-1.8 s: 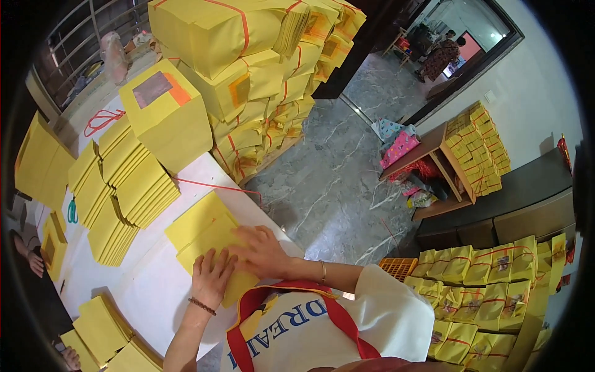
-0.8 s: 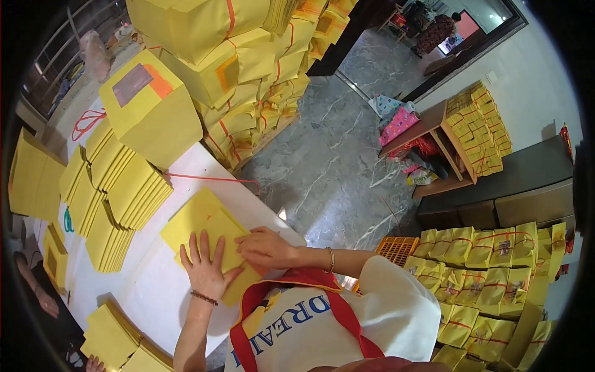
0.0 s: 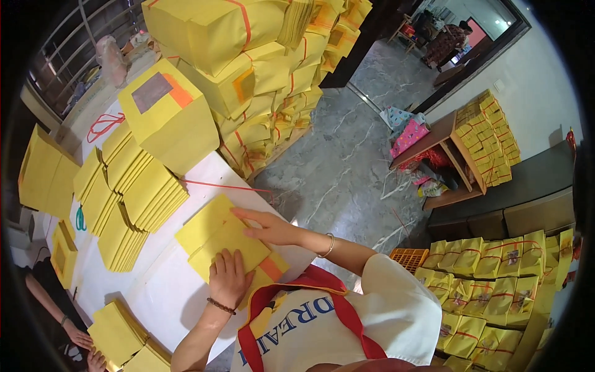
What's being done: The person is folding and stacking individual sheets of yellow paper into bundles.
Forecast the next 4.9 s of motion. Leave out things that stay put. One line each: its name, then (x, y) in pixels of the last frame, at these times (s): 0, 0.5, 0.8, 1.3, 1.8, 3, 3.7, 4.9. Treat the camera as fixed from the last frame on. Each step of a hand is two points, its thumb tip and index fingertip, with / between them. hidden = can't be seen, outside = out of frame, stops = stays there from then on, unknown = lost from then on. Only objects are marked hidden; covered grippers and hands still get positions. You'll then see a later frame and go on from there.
folded yellow paper packet: (228, 251) (219, 237) (109, 236) (121, 223) (118, 225) stops
left hand: (249, 272)/(236, 252) (215, 263)/(209, 244) (113, 262)/(103, 244) (124, 241)/(120, 225) (128, 238)/(117, 225) (131, 241)/(120, 226) (134, 241)/(121, 222) (136, 245)/(124, 224)
right hand: (244, 237)/(231, 216) (265, 212)/(256, 198) (256, 231)/(247, 218) (256, 233)/(248, 223) (288, 212)/(284, 204) (287, 222)/(283, 215) stops

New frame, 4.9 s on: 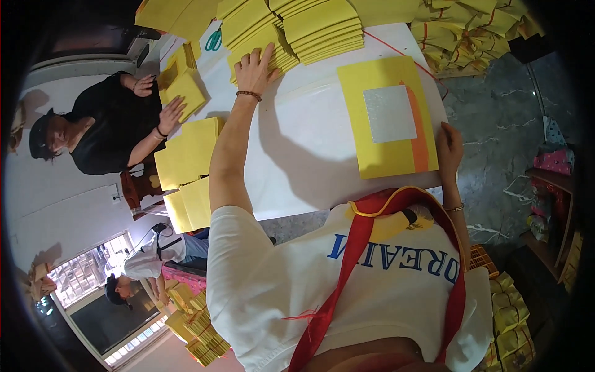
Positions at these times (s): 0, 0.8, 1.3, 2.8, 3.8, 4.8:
folded yellow paper packet: (257, 50) (256, 49) (256, 48) (294, 98) (294, 100) (285, 96)
left hand: (276, 71)/(273, 45) (276, 72)/(273, 44) (275, 70)/(269, 44) (304, 111)/(302, 98) (264, 86)/(229, 75) (308, 112)/(293, 90)

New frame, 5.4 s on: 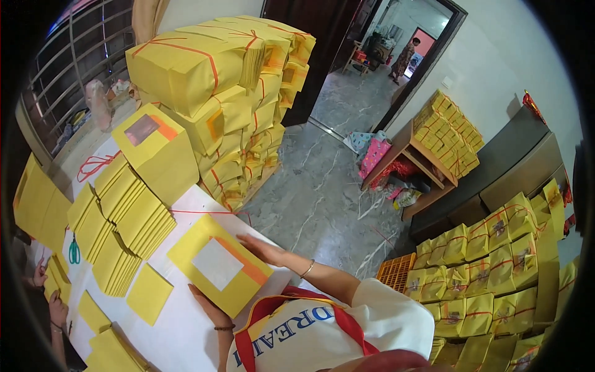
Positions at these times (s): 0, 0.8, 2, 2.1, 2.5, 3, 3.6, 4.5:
left hand: (192, 294)/(193, 280) (191, 292)/(199, 277) (195, 301)/(191, 288) (196, 301)/(191, 288) (200, 303)/(198, 288) (199, 302)/(194, 286) (203, 302)/(202, 290) (256, 299)/(240, 284)
right hand: (248, 236)/(236, 238) (233, 251)/(224, 240) (251, 222)/(240, 223) (252, 223)/(240, 223) (242, 238)/(229, 239) (238, 234)/(223, 235) (247, 233)/(234, 233) (254, 241)/(240, 248)

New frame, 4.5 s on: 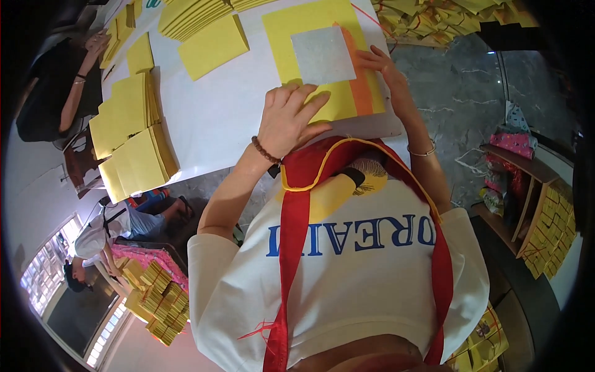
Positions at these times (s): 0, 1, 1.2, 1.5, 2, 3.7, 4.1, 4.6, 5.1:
yellow paper packet with silver foil: hidden (335, 77) (334, 76) (339, 76) (334, 78) (329, 87) (330, 64) stops
left hand: (326, 125)/(326, 95) (319, 93)/(317, 92) (318, 90)/(316, 89) (316, 91)/(319, 69) (309, 105)/(322, 87) (304, 115)/(308, 95) (305, 80)/(296, 72) (304, 71)/(275, 46) (316, 70)/(299, 33)
right hand: (385, 69)/(360, 62) (384, 64)/(359, 74) (382, 62)/(358, 69) (380, 68)/(365, 59) (353, 87)/(352, 70) (363, 112)/(356, 101) (361, 79)/(362, 63) (354, 76)/(357, 55) (354, 75)/(357, 55)

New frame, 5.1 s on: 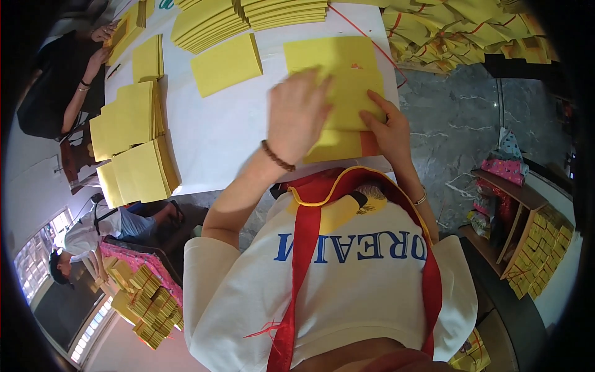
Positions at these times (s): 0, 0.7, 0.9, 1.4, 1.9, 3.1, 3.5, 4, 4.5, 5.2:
yellow paper packet with silver foil: (340, 100) (344, 100) (339, 101) (331, 96) (337, 95) (223, 63) stops
left hand: (330, 109)/(320, 70) (346, 123)/(351, 90) (331, 117)/(330, 80) (321, 126)/(330, 91) (325, 133)/(338, 96) (230, 73)/(233, 53) (237, 75)/(240, 54) (246, 79)/(239, 58) (243, 72)/(238, 54) (340, 153)/(345, 138)
right hand: (363, 114)/(369, 94) (332, 122)/(334, 87) (327, 123)/(338, 83) (311, 131)/(325, 90) (318, 125)/(327, 85) (427, 116)/(432, 108) (420, 113)/(422, 106) (408, 111)/(407, 103) (395, 106)/(393, 92) (388, 103)/(369, 109)

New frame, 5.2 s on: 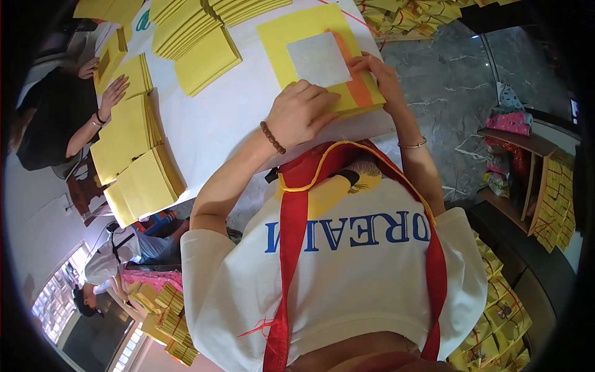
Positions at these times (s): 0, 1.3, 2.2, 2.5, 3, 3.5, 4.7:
left hand: (333, 116)/(335, 99) (323, 96)/(322, 99) (321, 93)/(322, 98) (316, 83)/(318, 88) (289, 93)/(299, 74) (292, 110)/(295, 100) (288, 100)/(273, 78)
right hand: (370, 60)/(354, 72) (369, 58)/(355, 72) (379, 58)/(353, 69) (358, 78)/(350, 65) (358, 84)/(353, 64) (358, 102)/(353, 89) (351, 78)/(349, 68)

